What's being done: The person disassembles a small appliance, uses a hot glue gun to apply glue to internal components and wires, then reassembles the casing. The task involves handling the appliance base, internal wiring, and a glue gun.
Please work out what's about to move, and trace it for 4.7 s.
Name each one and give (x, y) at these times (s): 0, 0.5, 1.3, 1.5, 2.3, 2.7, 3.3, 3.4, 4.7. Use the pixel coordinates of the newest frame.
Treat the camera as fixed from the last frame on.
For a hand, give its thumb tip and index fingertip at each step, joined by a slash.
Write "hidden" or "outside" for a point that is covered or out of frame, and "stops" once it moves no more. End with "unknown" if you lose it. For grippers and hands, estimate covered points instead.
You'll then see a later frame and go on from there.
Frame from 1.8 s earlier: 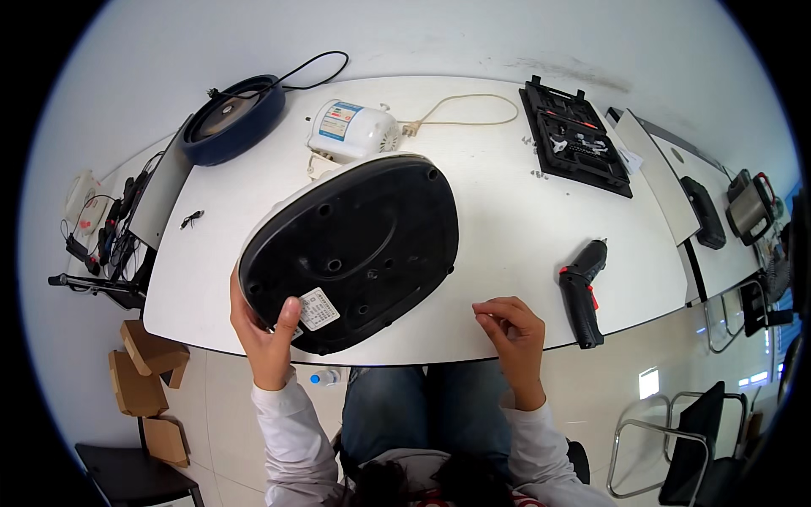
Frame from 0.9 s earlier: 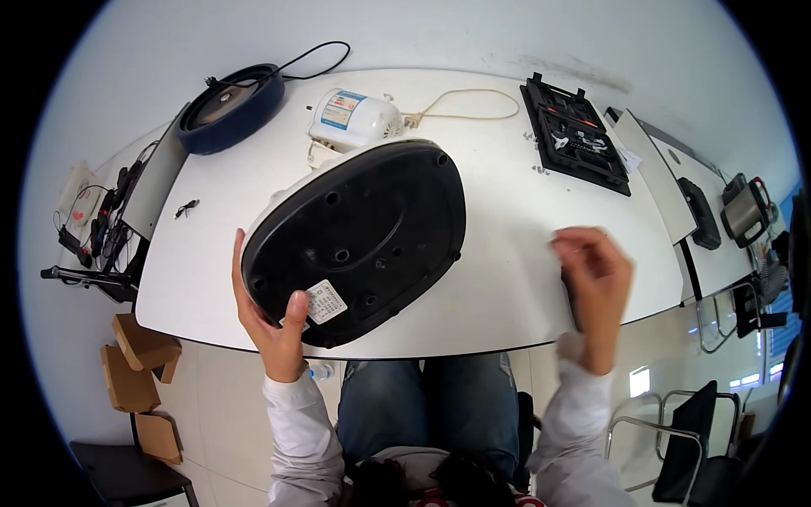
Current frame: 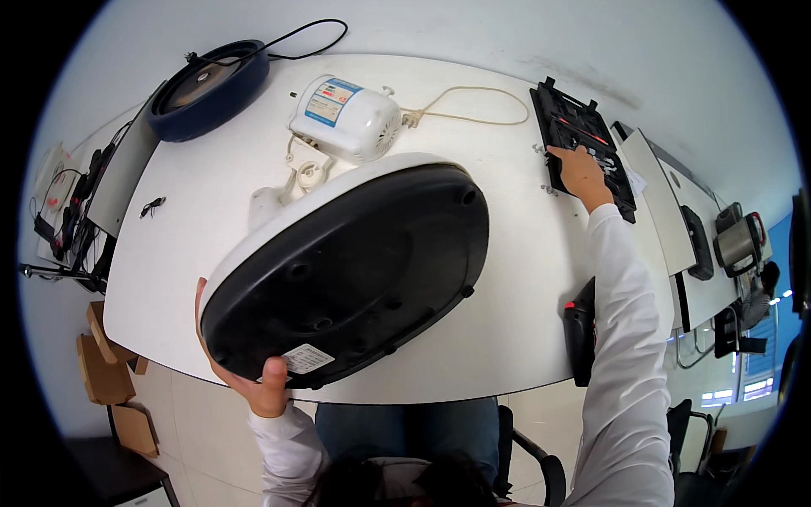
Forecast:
white appliance base housing: (298, 208) (297, 206) (286, 215) (278, 206) (249, 231) (254, 228) (256, 212) (258, 212) hidden
left hand: (276, 357)/(203, 293) (270, 360)/(212, 297) (283, 350)/(216, 274) (279, 345)/(215, 269) (291, 343)/(219, 262) (287, 341)/(222, 262) (285, 339)/(221, 264) (283, 338)/(219, 263) (276, 335)/(218, 272)
right hand: (571, 164)/(551, 147) (569, 162)/(542, 146) (586, 130)/(585, 133) (606, 123)/(600, 132) (362, 384)/(250, 354) (402, 342)/(343, 252) (390, 367)/(338, 307) (391, 365)/(348, 307) (385, 415)/(363, 370)

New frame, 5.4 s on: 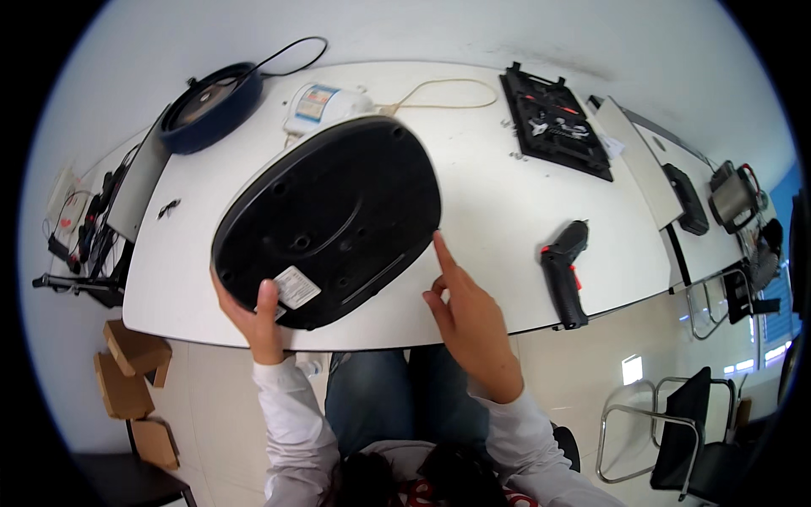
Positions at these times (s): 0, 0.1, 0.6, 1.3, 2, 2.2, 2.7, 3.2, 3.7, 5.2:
black oval base cover: (329, 222) (328, 224) (322, 226) (314, 240) (321, 239) (327, 233) (333, 235) (389, 278) (515, 186) (466, 232)
white appliance base housing: hidden hidden hidden (275, 164) (285, 165) (281, 172) (298, 161) (333, 194) (331, 224) (325, 227)
black and red electric screwdriver: (561, 270) (561, 270) (561, 270) (561, 270) (561, 270) (561, 270) (561, 270) (561, 270) (561, 270) (574, 256)
left hand: (267, 280)/(228, 245) (267, 282)/(229, 246) (257, 284)/(225, 255) (252, 300)/(222, 278) (257, 296)/(197, 272) (267, 292)/(206, 266) (252, 294)/(209, 253) (249, 286)/(220, 245) (275, 269)/(221, 241) (251, 297)/(231, 250)
right hand: (428, 296)/(442, 234) (428, 293)/(444, 233) (444, 271)/(462, 213) (476, 136)/(474, 130) (494, 132)/(495, 123) (478, 122)/(472, 113) (433, 210)/(441, 164) (514, 291)/(520, 226) (566, 244)/(573, 228) (563, 281)/(588, 248)

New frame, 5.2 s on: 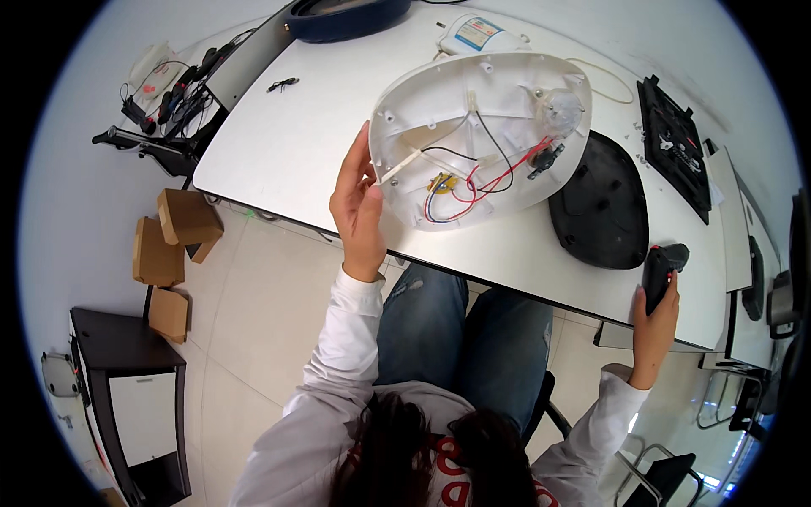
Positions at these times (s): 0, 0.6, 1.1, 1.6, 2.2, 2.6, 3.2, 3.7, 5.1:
black and red electric screwdriver: (660, 273) (606, 306) (480, 285) (462, 283) (448, 280) (453, 272) (438, 271) (456, 266) (454, 263)
left hand: (375, 179)/(364, 128) (396, 185)/(374, 135) (397, 189)/(382, 140) (398, 191)/(381, 142) (397, 186)/(377, 139) (397, 185)/(377, 141) (393, 184)/(374, 143) (400, 186)/(377, 146) (399, 186)/(379, 144)
right hand: (644, 291)/(674, 271) (572, 353)/(590, 315) (450, 353)/(486, 294) (435, 350)/(472, 291) (420, 345)/(470, 303) (422, 331)/(486, 281) (411, 331)/(484, 270) (419, 330)/(493, 270) (431, 329)/(499, 254)

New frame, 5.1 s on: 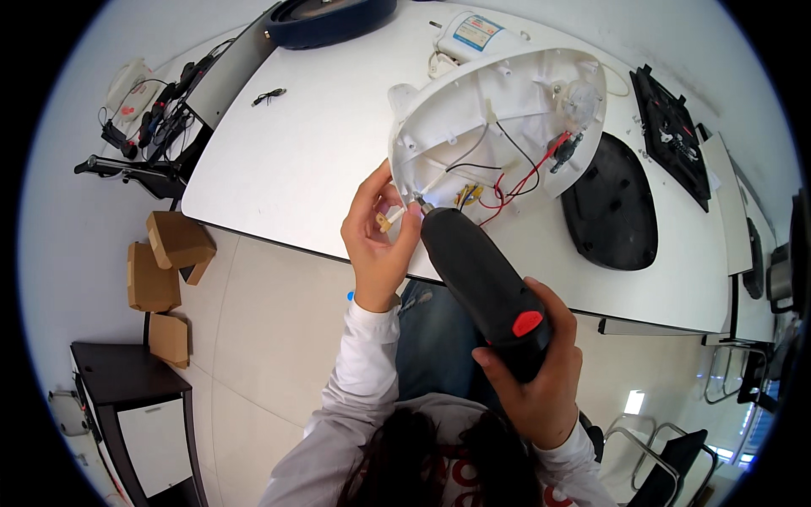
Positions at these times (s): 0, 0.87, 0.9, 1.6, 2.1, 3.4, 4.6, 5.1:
black and red electric screwdriver: (487, 289) (491, 278) (490, 279) (586, 306) (612, 310) (590, 310) stops
left hand: (414, 204)/(389, 159) (410, 205)/(414, 187) (409, 205)/(414, 187) (408, 195)/(410, 185) (326, 172)/(321, 165) (334, 181)/(335, 170) stops
right hand: (467, 358)/(532, 277) (481, 342)/(530, 273) (481, 341)/(531, 272) (578, 345)/(602, 306) (606, 350)/(627, 312) (585, 347)/(604, 311) stops

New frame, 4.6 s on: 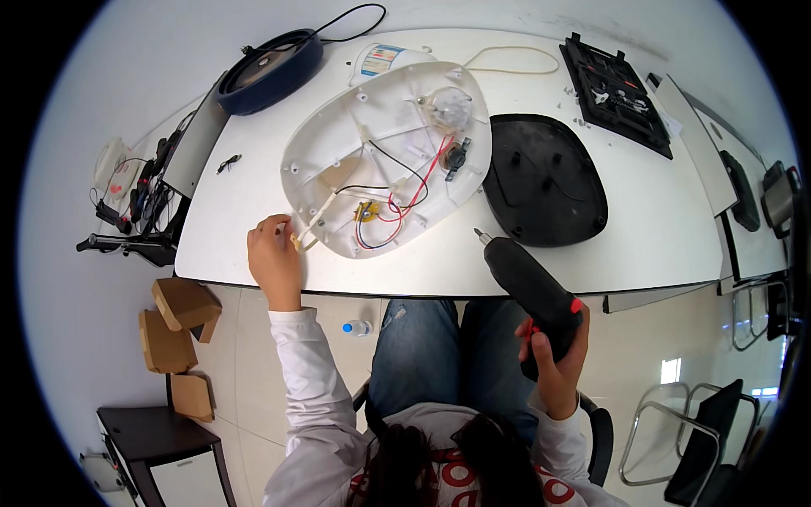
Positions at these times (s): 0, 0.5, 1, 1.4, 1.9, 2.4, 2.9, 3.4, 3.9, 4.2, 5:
black and red electric screwdriver: (533, 294) (537, 296) (529, 296) (526, 296) (521, 298) (446, 272) (441, 270) (432, 270) (423, 271) (422, 270) (425, 276)
left hand: (287, 227)/(286, 222) (291, 227)/(286, 223) (291, 235)/(283, 222) (291, 234)/(287, 226) (287, 228)/(287, 219) (290, 225)/(291, 214) (293, 226)/(295, 217) (293, 226)/(297, 217) (290, 229)/(314, 220) (344, 246)/(323, 213) (343, 242)/(337, 239)
right hand: (533, 332)/(554, 292) (536, 332)/(556, 295) (529, 331)/(549, 295) (528, 332)/(546, 294) (521, 336)/(541, 296) (444, 320)/(471, 273) (439, 316)/(467, 270) (425, 319)/(463, 267) (423, 317)/(456, 265) (423, 315)/(455, 262) (418, 325)/(456, 268)

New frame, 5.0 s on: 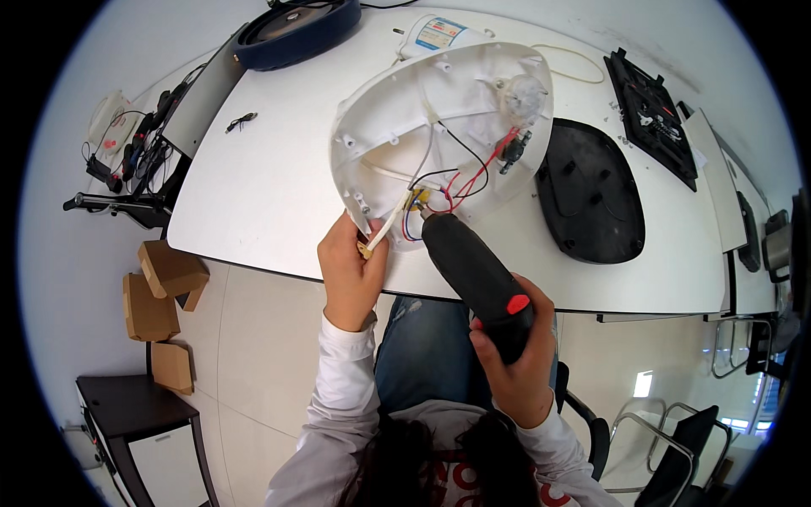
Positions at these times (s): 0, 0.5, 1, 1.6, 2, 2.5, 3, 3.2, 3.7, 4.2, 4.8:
black and red electric screwdriver: (479, 281) (478, 283) (485, 283) (484, 283) (485, 282) (484, 280) (482, 275) (479, 275) (511, 288) (506, 291) (532, 286)
small yellow circuit board with wires: (418, 199) (418, 199) (418, 199) (418, 199) (418, 199) (418, 199) (416, 189) (414, 191) (417, 195) (414, 200) (432, 222)
left hand: (379, 229)/(372, 225) (375, 229)/(373, 231) (382, 233)/(374, 233) (383, 236)/(374, 232) (377, 233)/(372, 238) (405, 252)/(373, 233) (405, 220)/(414, 197) (406, 213)/(422, 196) (419, 209)/(418, 207) (422, 209)/(411, 209) (436, 232)/(432, 239)
right hand: (467, 335)/(513, 277) (466, 341)/(517, 275) (473, 341)/(522, 275) (472, 341)/(522, 274) (473, 340)/(524, 273) (475, 334)/(522, 271) (475, 331)/(520, 269) (473, 329)/(517, 266) (509, 332)/(540, 283) (502, 338)/(537, 284) (521, 328)/(563, 279)

